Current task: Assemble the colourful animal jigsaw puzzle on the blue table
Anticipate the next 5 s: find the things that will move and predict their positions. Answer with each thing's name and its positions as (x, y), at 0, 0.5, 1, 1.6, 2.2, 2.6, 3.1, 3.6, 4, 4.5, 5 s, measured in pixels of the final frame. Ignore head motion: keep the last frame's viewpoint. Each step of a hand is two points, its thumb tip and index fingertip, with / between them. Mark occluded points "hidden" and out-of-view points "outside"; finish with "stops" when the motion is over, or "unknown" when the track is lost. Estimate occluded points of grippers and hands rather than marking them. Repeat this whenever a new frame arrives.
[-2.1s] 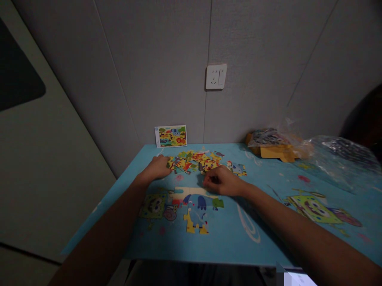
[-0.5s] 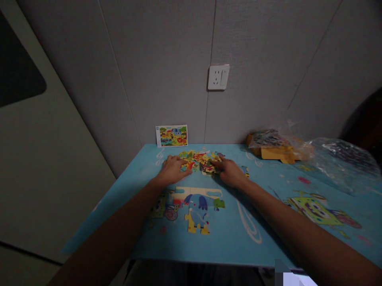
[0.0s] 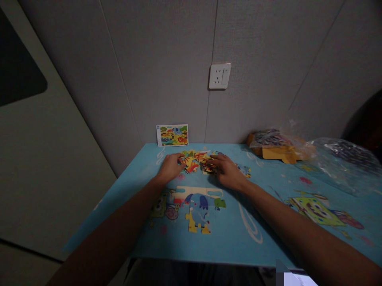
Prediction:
left hand: (183, 164)/(185, 156) (192, 160)/(193, 153) (190, 173)/(190, 161) (190, 168)/(187, 158) (194, 171)/(192, 158) (186, 172)/(187, 159) (184, 173)/(180, 165) (170, 156)/(172, 152) (167, 159)/(164, 159) (182, 165)/(174, 159) (181, 154)/(178, 160)
right hand: (220, 175)/(205, 161) (217, 182)/(196, 164) (218, 166)/(211, 158) (212, 171)/(203, 158) (208, 178)/(198, 162) (218, 162)/(216, 164) (216, 163)/(215, 167) stops

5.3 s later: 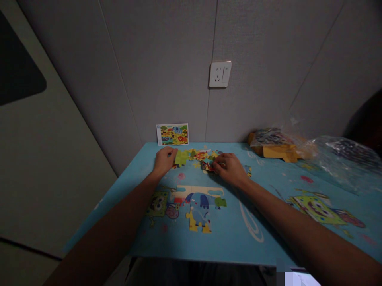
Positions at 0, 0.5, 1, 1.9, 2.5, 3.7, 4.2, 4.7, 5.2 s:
lime green puzzle piece: (181, 158) (171, 158) hidden hidden hidden hidden hidden hidden hidden
yellow and green puzzle piece: hidden hidden hidden hidden hidden hidden (186, 154) (185, 157) (184, 165)
left hand: (177, 150)/(177, 158) (163, 149)/(164, 154) (178, 170)/(178, 166) (188, 160)/(190, 157) (181, 154)/(182, 147) (191, 170)/(189, 165) (172, 153)/(176, 152) (181, 153)/(180, 146) (182, 156)/(181, 148)
right hand: (215, 164)/(214, 169) (215, 164)/(213, 168) (214, 164)/(213, 168) (211, 164)/(210, 168) (213, 164)/(211, 168) (212, 162)/(209, 162) (186, 158)/(187, 153) (188, 150)/(188, 148) (197, 151)/(196, 147)

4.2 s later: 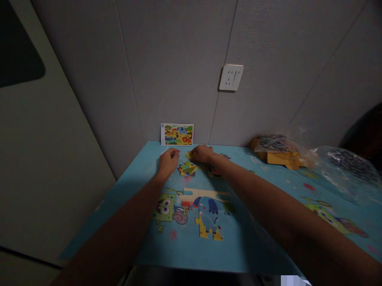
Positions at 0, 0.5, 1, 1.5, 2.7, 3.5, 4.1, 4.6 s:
red lion puzzle piece: hidden hidden hidden hidden (193, 146) (190, 164) stops
yellow and purple puzzle piece: hidden hidden (199, 154) (188, 151) (188, 165) hidden hidden hidden
yellow and green puzzle piece: (191, 156) (191, 158) (189, 166) (189, 166) hidden hidden hidden hidden
left hand: (177, 153)/(180, 153) (187, 154)/(186, 147) (187, 158)/(186, 149) (183, 148)/(181, 145) (185, 148)/(185, 148) (186, 161)/(188, 159) stops
right hand: (190, 160)/(191, 154) (193, 151)/(194, 149) (202, 152)/(201, 148) (193, 156)/(196, 154) (198, 148)/(198, 149) (205, 161)/(209, 154) (201, 160)/(208, 153) (205, 157)/(211, 150)

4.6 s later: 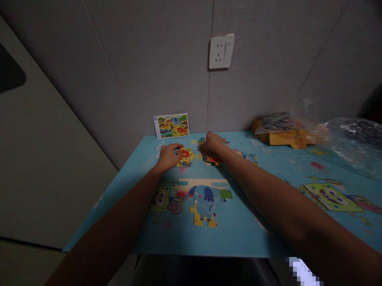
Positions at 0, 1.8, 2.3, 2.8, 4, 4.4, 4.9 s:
pale yellow puzzle piece: hidden (177, 144) (180, 142) (184, 153) hidden hidden hidden
left hand: (182, 152)/(184, 148) (176, 143)/(175, 147) (176, 143)/(176, 147) (180, 150)/(179, 146) (186, 153)/(184, 148) (196, 164)/(193, 150) (196, 163)/(196, 152)

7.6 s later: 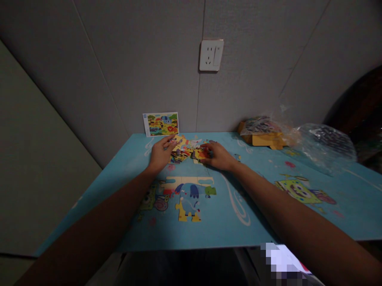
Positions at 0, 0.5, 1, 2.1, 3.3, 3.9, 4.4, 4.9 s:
blue elephant puzzle piece: (237, 157) (237, 157) (237, 157) (237, 157) (237, 157) (228, 153) (202, 160) (201, 161)
green treetop puzzle piece: hidden hidden hidden (207, 150) (194, 148) (184, 148) stops
orange and yellow puzzle piece: (202, 153) (202, 142) hidden hidden hidden hidden hidden hidden
left hand: (176, 142)/(175, 136) (181, 146)/(179, 135) (184, 155)/(182, 146) (186, 160)/(187, 148) (186, 162)/(193, 144) (182, 158)/(184, 148) (193, 161)/(196, 146) (193, 160)/(194, 157)
right hand: (201, 160)/(200, 147) (201, 148)/(204, 140) (202, 157)/(201, 150) (205, 153)/(207, 145) (195, 156)/(196, 138) (227, 160)/(233, 155) (204, 154)/(202, 154) (202, 155)/(203, 157)

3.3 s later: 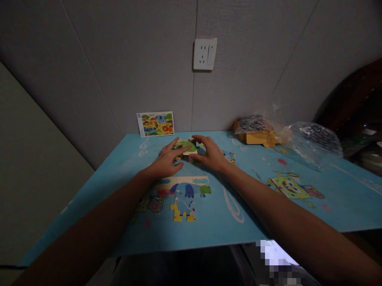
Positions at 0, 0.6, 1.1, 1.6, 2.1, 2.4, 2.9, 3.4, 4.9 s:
blue elephant puzzle piece: (230, 157) (223, 152) (196, 160) (195, 160) (202, 195) (202, 207) (204, 210) stops
green treetop puzzle piece: (188, 148) (179, 148) stops
left hand: (181, 162)/(188, 143) (177, 158)/(179, 148) (188, 160)/(191, 146) (188, 160)/(189, 157) (192, 180)/(185, 185) (191, 193)/(189, 201) (186, 197)/(183, 206) (186, 198)/(184, 206) (188, 194)/(185, 202)
right hand: (190, 156)/(190, 137) (222, 159)/(228, 154) (198, 154)/(197, 154) (197, 154)/(198, 156) (201, 188)/(205, 186) (201, 201)/(203, 194) (204, 207)/(206, 187) (203, 206)/(203, 184) (206, 199)/(210, 181)

